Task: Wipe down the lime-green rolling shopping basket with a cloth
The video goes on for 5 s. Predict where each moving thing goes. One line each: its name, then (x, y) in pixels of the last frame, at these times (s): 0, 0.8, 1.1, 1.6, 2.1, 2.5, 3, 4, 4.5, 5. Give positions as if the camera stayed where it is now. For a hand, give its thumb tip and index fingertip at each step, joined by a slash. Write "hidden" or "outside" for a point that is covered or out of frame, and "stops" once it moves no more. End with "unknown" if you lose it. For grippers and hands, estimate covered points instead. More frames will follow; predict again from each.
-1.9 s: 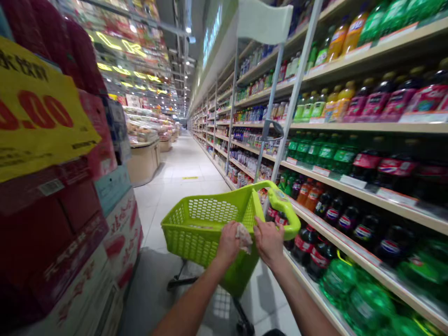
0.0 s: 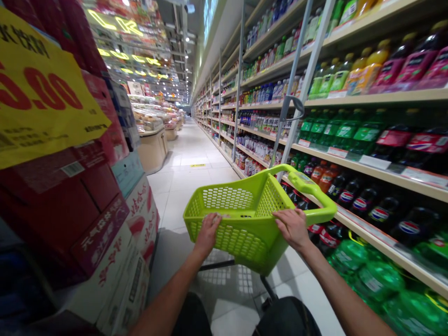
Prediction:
lime-green rolling shopping basket: (246, 218) (245, 219) (245, 218) (246, 219) (245, 224) (242, 223) (241, 228) (228, 222) stops
small whitish cloth: (222, 217) hidden hidden hidden hidden hidden hidden (200, 245) (198, 236) (201, 244)
left hand: (209, 227)/(218, 217) (210, 225)/(219, 215) (191, 222)/(196, 211) (194, 221)/(199, 211) (212, 224)/(218, 213) (219, 221)/(224, 211) (201, 225)/(208, 212) (198, 252)/(202, 241) (183, 256)/(181, 247) (201, 240)/(204, 239)
right hand: (277, 219)/(271, 215) (274, 219)/(270, 212) (274, 219)/(269, 213) (275, 219)/(271, 212) (272, 221)/(271, 212) (268, 222)/(266, 211) (274, 222)/(271, 213) (204, 255)/(194, 245) (195, 246)/(189, 245) (203, 245)/(198, 233)

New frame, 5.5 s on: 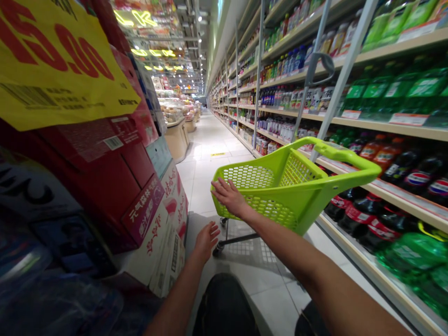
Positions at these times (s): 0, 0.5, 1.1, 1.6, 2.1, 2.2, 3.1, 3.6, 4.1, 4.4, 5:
lime-green rolling shopping basket: (274, 189) (274, 187) (278, 189) (279, 189) (282, 188) (281, 187) (287, 184) (286, 185) (281, 191) (284, 190) (292, 187)
small whitish cloth: (230, 204) (226, 188) hidden hidden (282, 193) (288, 183) (326, 192) (314, 179) (352, 164) (333, 177) (336, 177)
left hand: (212, 223)/(216, 222) (218, 221)/(218, 218) (228, 219)/(228, 205) (240, 224)/(239, 209) (260, 221)/(259, 205) (266, 220)/(264, 204) (278, 202)/(278, 187) (268, 207)/(273, 188) (268, 212)/(275, 192) (272, 214)/(278, 194) (265, 214)/(267, 193)
right hand: (220, 198)/(212, 194) (229, 204)/(221, 199) (245, 221)/(240, 219) (259, 224)/(252, 221) (286, 210)/(277, 204) (291, 204)/(281, 197) (333, 209)/(319, 201) (330, 189)/(315, 182) (353, 180)/(338, 172) (352, 188)/(335, 180) (378, 180)/(362, 169)

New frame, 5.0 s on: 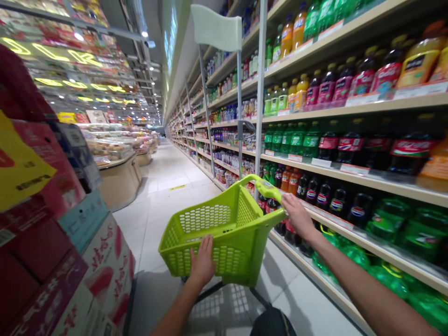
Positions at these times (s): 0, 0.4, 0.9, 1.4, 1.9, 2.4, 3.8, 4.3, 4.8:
lime-green rolling shopping basket: (218, 235) (218, 233) (219, 236) (221, 232) (223, 230) (224, 231) (228, 224) (232, 222) (232, 223)
small whitish cloth: (256, 212) (258, 212) (259, 211) (258, 210) (258, 210) (258, 209) (237, 217) (240, 222) (243, 227)
left hand: (211, 260)/(212, 236) (212, 261)/(213, 237) (212, 264)/(214, 239) (212, 261)/(215, 237) (217, 258)/(219, 236) (220, 260)/(222, 236) (206, 263)/(205, 242) (211, 269)/(212, 247) (212, 259)/(211, 259)
right hand: (279, 210)/(270, 203) (278, 209)/(271, 203) (268, 219)/(260, 214) (280, 213)/(271, 207) (275, 210)/(267, 204) (260, 221)/(252, 216) (241, 227)/(233, 222) (239, 232)/(230, 224) (245, 233)/(236, 225)

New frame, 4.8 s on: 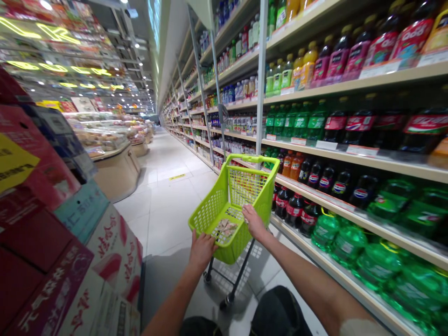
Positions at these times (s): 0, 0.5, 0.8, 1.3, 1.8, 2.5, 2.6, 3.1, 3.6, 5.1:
small whitish cloth: (246, 213) hidden hidden hidden hidden (253, 232) (254, 240) (255, 239) (255, 237) (250, 223)
left hand: (217, 244)/(216, 244) (208, 249)/(214, 234) (219, 250)/(224, 236) (219, 250)/(227, 234) (214, 253)/(223, 234) (226, 259)/(233, 237) (227, 259)/(235, 238) (226, 260)/(232, 239) (223, 261)/(227, 238) (212, 262)/(219, 239)
right hand: (248, 218)/(239, 211) (255, 240)/(245, 229) (239, 243)/(230, 235) (235, 259)/(226, 253) (238, 261)/(229, 258) (257, 249)/(249, 245) (258, 252)/(250, 249) (266, 254)/(254, 247) (262, 252)/(251, 242) (252, 236)/(243, 228)

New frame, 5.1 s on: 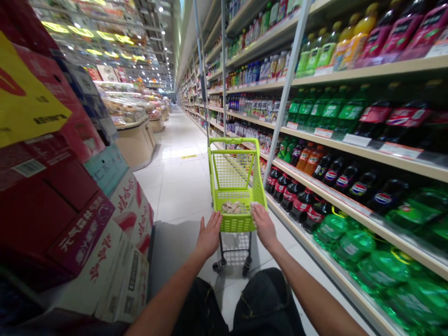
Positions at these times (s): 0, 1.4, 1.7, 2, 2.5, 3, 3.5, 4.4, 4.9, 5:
small whitish cloth: (255, 207) (238, 211) (261, 208) (261, 207) (258, 206) (237, 212) (235, 212) (240, 209) (249, 210) (255, 209)
left hand: (213, 235)/(222, 216) (225, 234)/(228, 215) stops
right hand: (254, 218)/(247, 211) (245, 225)/(236, 216) (257, 221)/(251, 210) (259, 218)/(252, 207) (256, 218)/(250, 207) (243, 224)/(234, 216) (240, 224)/(232, 216) (242, 219)/(235, 209) (254, 220)/(247, 210) (261, 218)/(253, 208)

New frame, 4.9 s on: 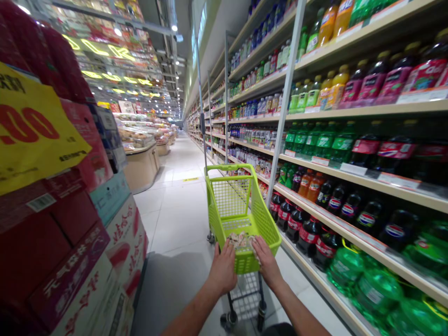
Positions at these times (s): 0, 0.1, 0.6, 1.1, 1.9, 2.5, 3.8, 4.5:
lime-green rolling shopping basket: (240, 220) (240, 220) (231, 220) (223, 221) (216, 226) stops
small whitish cloth: (253, 243) (260, 242) (261, 244) (271, 237) (256, 225) (225, 222) (211, 218) (239, 223)
left hand: (235, 273)/(238, 248) (243, 278)/(245, 251) (235, 249)/(242, 231) (222, 246)/(228, 226) (209, 245)/(214, 223) (199, 241)/(204, 221) (183, 234)/(192, 217) (206, 240)/(215, 224)
right hand: (259, 255)/(250, 243) (266, 252)/(258, 240) (271, 261)/(260, 247) (271, 249)/(263, 234) (256, 241)/(247, 226) (230, 235)/(221, 224) (216, 231)/(206, 220) (242, 235)/(233, 227)

